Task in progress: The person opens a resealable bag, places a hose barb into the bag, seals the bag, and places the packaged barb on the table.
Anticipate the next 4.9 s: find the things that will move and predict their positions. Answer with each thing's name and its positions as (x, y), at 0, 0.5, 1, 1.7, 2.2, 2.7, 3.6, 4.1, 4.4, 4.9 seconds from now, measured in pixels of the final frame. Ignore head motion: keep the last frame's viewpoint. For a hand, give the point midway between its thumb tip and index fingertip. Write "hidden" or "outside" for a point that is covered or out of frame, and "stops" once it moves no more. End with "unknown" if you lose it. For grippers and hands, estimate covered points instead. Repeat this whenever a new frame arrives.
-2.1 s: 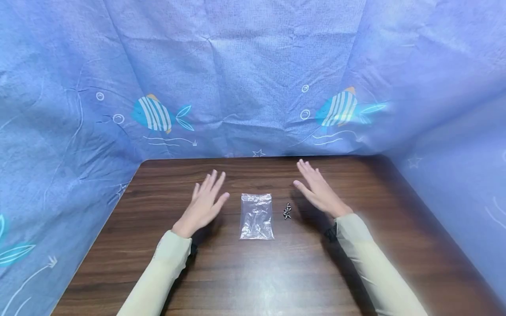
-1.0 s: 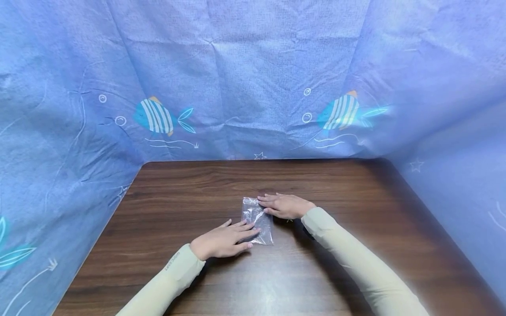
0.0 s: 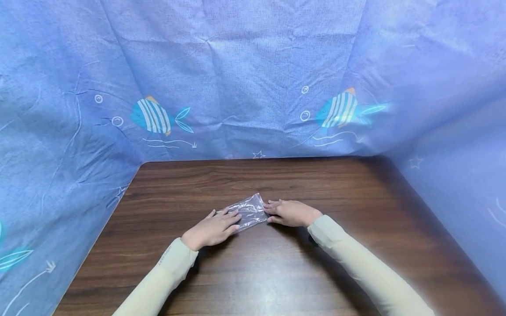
clear resealable plastic bag: (245, 213) (241, 213) (239, 214) (238, 214) stops
left hand: (240, 224) (233, 220) (236, 214) (252, 212) (254, 216) stops
right hand: (265, 216) (263, 226) (260, 224) (264, 207) (259, 209) (257, 210) stops

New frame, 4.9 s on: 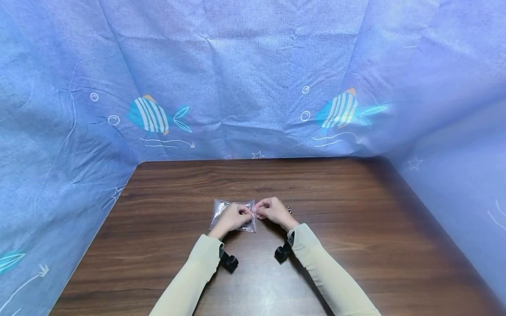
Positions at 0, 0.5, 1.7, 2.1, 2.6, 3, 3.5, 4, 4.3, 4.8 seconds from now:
clear resealable plastic bag: (235, 216) (235, 216) (240, 214) (244, 213) stops
left hand: (252, 219) (251, 219) (246, 212) (245, 211) (242, 213) (239, 217) (239, 218) (242, 212) (248, 207) (255, 209)
right hand: (254, 212) (255, 212) (257, 210) (261, 209) (263, 210) (266, 212) (267, 212) (265, 210) stops

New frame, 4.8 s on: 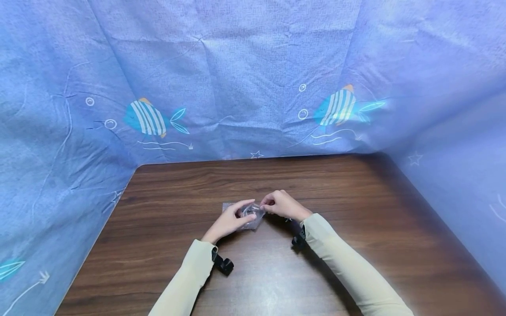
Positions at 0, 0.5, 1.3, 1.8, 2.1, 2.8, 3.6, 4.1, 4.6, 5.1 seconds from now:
small metal hose barb: hidden hidden hidden (287, 206) (288, 207) (285, 206) (265, 208) (254, 216) stops
right hand: (261, 210) (262, 211) (282, 205) (289, 206) (288, 208) (285, 206) (265, 207) (260, 211) (275, 208) (287, 209)

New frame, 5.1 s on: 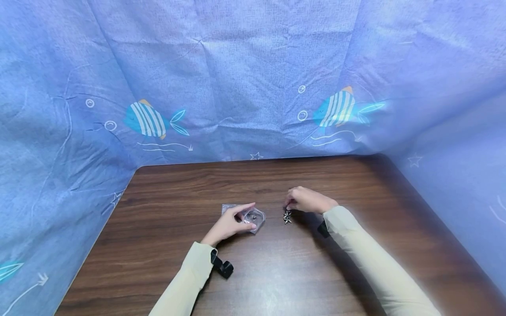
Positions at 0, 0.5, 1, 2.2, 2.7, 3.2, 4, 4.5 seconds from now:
small metal hose barb: (287, 211) (287, 210) (287, 209) (268, 209) (259, 210) (259, 216) stops
right hand: (287, 210) (289, 212) (289, 213) (268, 210) (259, 213) (265, 213) (284, 211) (286, 214)

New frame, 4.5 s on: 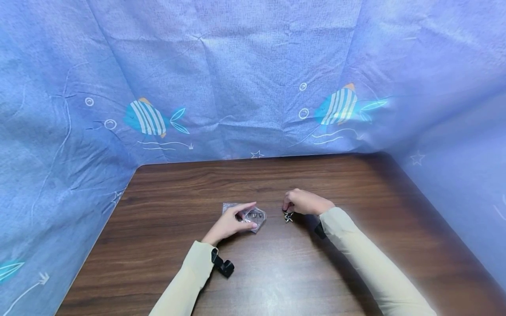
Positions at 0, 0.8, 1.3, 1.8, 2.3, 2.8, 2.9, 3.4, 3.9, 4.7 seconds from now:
small metal hose barb: (286, 212) (286, 210) (277, 206) (267, 208) (260, 209) (256, 214) (256, 214) (256, 214) hidden hidden
right hand: (288, 213) (287, 210) (280, 207) (269, 207) (261, 211) (260, 213) (262, 212) (278, 212) (285, 214) (286, 214)

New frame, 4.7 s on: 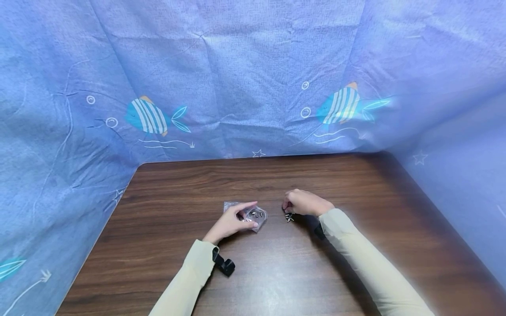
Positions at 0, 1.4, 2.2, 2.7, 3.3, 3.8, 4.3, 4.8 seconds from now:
small metal hose barb: (286, 212) (265, 209) (261, 214) (261, 214) hidden hidden hidden hidden
right hand: (287, 213) (266, 210) (263, 213) (279, 212) (291, 213) (295, 215) (294, 214) (289, 211)

